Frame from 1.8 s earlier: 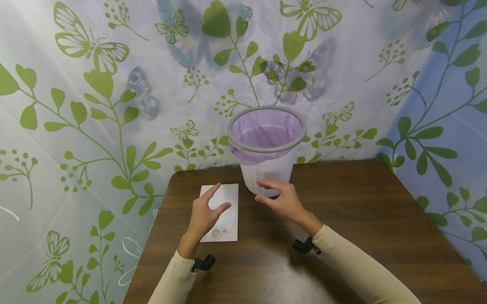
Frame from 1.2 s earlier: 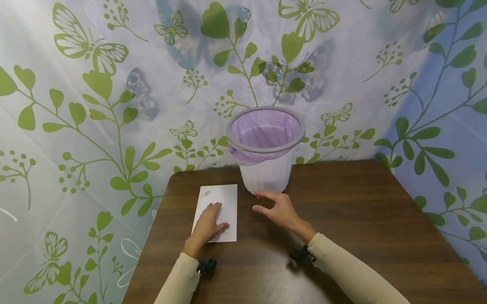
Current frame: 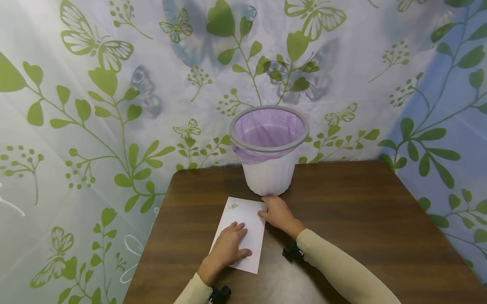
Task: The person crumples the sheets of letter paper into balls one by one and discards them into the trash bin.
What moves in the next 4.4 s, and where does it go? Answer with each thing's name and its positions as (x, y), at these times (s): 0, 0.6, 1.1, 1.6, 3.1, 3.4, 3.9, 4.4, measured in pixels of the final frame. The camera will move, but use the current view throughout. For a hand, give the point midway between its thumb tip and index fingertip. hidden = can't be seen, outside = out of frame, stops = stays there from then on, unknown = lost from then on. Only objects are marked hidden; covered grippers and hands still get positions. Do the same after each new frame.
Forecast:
white letter paper: (239, 232) (245, 232) (251, 223) (258, 219) (256, 214) (259, 216) (261, 221) (263, 228)
left hand: (252, 242) (255, 243) (232, 228) (232, 226) (246, 211) stops
right hand: (263, 207) (269, 211) (280, 210) (291, 206) (274, 210) stops

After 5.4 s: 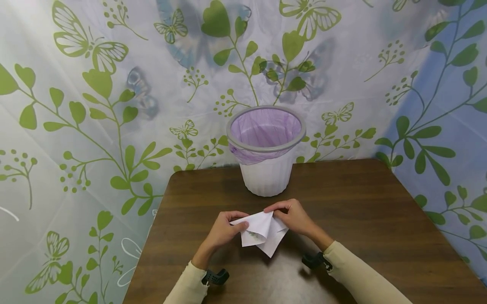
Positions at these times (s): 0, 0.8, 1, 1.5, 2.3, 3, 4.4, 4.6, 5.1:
white letter paper: (260, 230) (254, 229) (254, 228) (252, 220) (258, 224) (254, 224) (253, 221) (252, 221) (253, 215)
left hand: (252, 222) (252, 221) (256, 222) (255, 220) (258, 223) (254, 219) (255, 217) (255, 215) (251, 211)
right hand: (272, 212) (268, 217) (267, 216) (262, 210) (263, 210) (261, 216) stops

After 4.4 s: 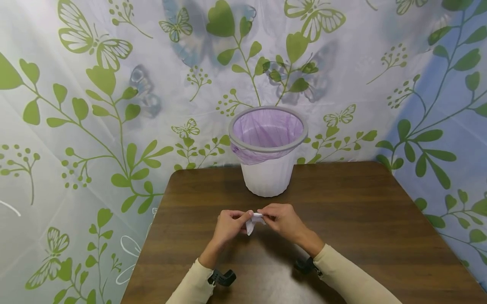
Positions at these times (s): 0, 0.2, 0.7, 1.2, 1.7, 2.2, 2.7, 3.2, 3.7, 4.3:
white letter paper: (254, 220) (254, 221) (254, 215) (255, 216) (258, 211) stops
left hand: (256, 217) (256, 215) (252, 211) (253, 211) (257, 207) (260, 210) (261, 214) stops

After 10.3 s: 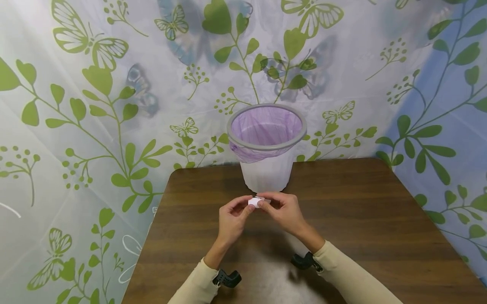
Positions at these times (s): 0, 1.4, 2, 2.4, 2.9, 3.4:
white letter paper: (256, 202) (256, 202) (258, 199) (259, 190) (261, 172) (265, 151)
left hand: (257, 203) (257, 203) (258, 199) (259, 190) (262, 172) (265, 151)
right hand: (261, 202) (261, 203) (264, 200) (267, 192) (270, 174) (273, 151)

